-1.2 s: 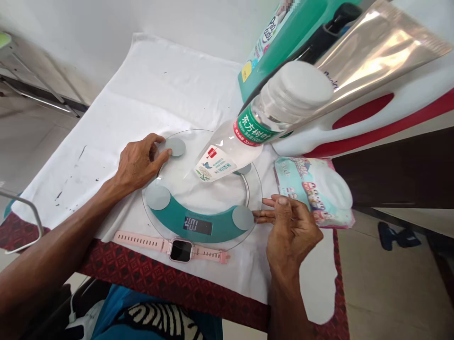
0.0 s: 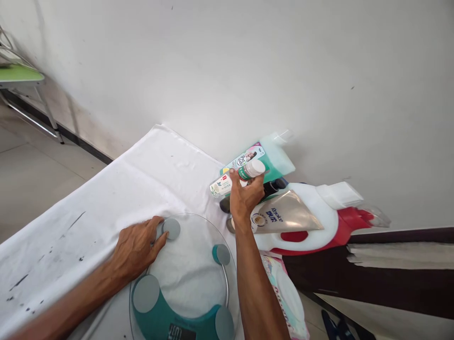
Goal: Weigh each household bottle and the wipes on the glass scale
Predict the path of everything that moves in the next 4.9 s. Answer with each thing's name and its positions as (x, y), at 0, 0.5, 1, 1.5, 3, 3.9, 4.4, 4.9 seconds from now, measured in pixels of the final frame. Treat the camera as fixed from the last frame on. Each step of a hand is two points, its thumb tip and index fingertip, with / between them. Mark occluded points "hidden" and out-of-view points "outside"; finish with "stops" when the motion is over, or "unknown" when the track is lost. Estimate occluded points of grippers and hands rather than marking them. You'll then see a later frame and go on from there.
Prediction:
pack of wet wipes: (285, 297) (285, 297) (270, 293) (273, 303) (197, 262) (181, 150) (178, 136) (181, 139)
right hand: (233, 169)/(244, 170) (236, 171)/(275, 166) (261, 285)/(288, 291) (262, 316)/(284, 301) (272, 314)/(265, 308) (179, 153)/(192, 146) (172, 146)/(193, 138) (317, 237)/(347, 249)

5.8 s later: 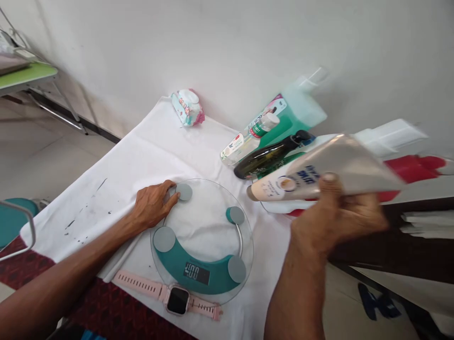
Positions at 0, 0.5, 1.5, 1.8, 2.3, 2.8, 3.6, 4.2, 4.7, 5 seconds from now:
gold Rejoice tube: (319, 175) (257, 181) (267, 181) (267, 181) (267, 181) (259, 155) (219, 87) (225, 90) stops
white detergent jug with green label: (348, 161) (348, 161) (348, 161) (348, 161) (348, 161) (348, 161) (348, 161) (348, 161) (318, 175) (446, 227)
right hand: (331, 170)/(330, 168) (260, 182)/(259, 183) (268, 240)/(261, 243) (265, 239)/(260, 243) (301, 236)/(309, 211) (269, 148)/(270, 137) (222, 79)/(221, 83) (342, 163)/(430, 165) (353, 171)/(345, 197) (447, 253)/outside

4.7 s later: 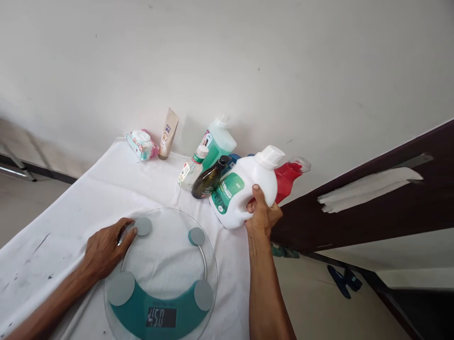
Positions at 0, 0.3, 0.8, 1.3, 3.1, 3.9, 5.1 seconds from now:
clear tea bottle with white cap: (192, 168) (192, 168) (192, 168) (192, 168) (192, 168) (192, 168) (194, 182)
white detergent jug with green label: (243, 190) (291, 215) (216, 230) (229, 212) (197, 187) (130, 134) (128, 135)
right hand: (255, 184)/(260, 203) (293, 232)/(311, 260) (219, 267)/(240, 295) (259, 265)/(242, 272) (204, 182)/(220, 207) (143, 134)/(151, 136) (191, 165)/(201, 165)

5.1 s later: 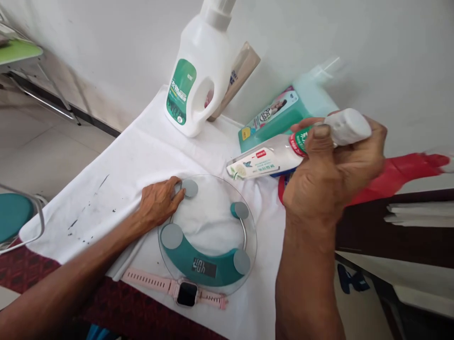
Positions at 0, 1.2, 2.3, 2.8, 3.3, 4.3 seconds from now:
clear tea bottle with white cap: (287, 151) (262, 196) (258, 217) (241, 126) (232, 97) (227, 102)
dark olive pump bottle: (277, 151) (277, 151) (277, 151) (277, 151) (277, 151) (324, 156)
right hand: (320, 124)/(330, 126) (291, 238)/(274, 232) (245, 224)/(271, 194) (240, 107)/(247, 109) (221, 88)/(229, 89) (351, 133)/(344, 138)

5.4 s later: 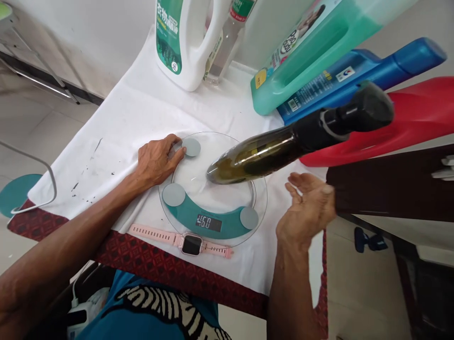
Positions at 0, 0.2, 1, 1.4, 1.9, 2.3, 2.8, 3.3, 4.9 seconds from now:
dark olive pump bottle: (287, 144) (287, 144) (287, 144) (270, 150) (269, 61) (221, 56) (225, 52) stops
mint green detergent jug: (312, 52) (312, 52) (312, 52) (312, 52) (312, 52) (312, 52) (312, 52) (313, 53) outside
right hand: (334, 186)/(303, 177) (307, 191)/(289, 188) (292, 187)/(289, 187) (266, 161)/(316, 113) (257, 30)/(274, 28) (214, 24)/(229, 27) (337, 17)/(390, 14) outside/(332, 50) (301, 190)/(293, 200)

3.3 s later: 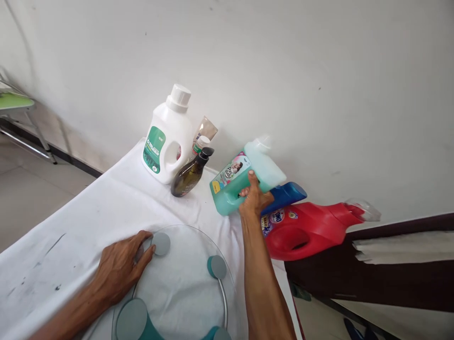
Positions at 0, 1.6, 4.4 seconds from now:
mint green detergent jug: (245, 178) (160, 153) (160, 153)
right hand: (253, 168)/(252, 185) (260, 308)/(257, 319) (175, 173)/(202, 163)

